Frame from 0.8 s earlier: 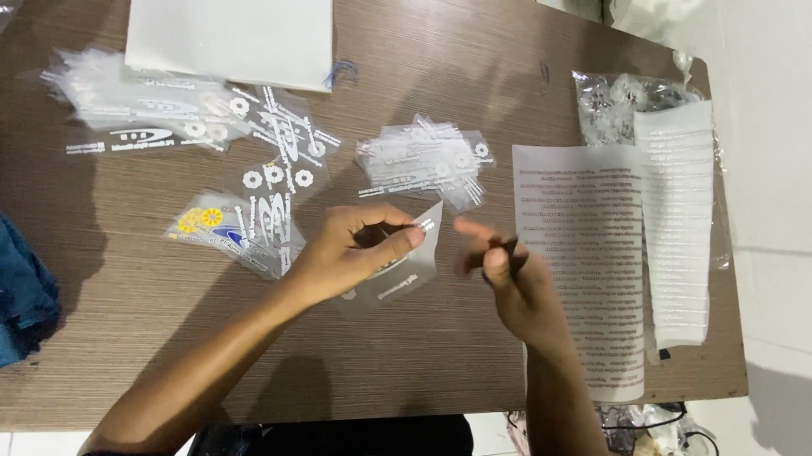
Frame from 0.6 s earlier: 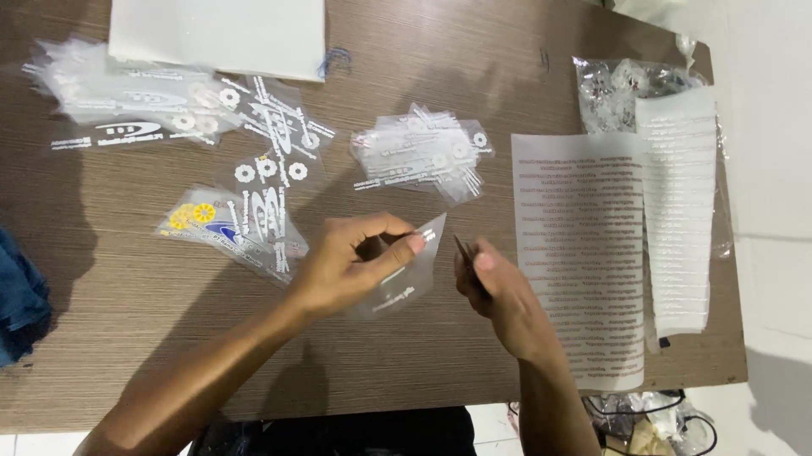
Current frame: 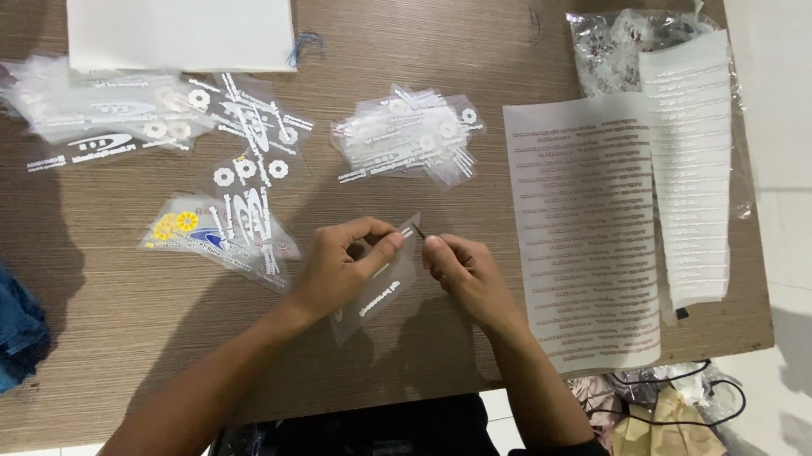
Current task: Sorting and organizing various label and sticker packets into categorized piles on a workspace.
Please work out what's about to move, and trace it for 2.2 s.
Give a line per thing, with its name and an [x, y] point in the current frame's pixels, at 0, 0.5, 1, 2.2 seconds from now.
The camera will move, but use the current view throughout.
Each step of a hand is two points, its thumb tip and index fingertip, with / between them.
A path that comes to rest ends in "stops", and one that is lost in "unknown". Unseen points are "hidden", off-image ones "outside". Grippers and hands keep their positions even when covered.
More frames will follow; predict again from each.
clear sticker sheet with white print: [378, 284] [375, 281] [373, 285] [407, 247]
small black thread snips: [431, 244] [428, 243] [427, 246] [461, 240]
left hand: [398, 239]/[403, 243] [399, 236]/[404, 241] [402, 235]/[407, 242] [410, 254]/[408, 245]
right hand: [429, 235]/[429, 274] [423, 240]/[427, 272] [425, 243]/[427, 276] [422, 244]/[430, 248]

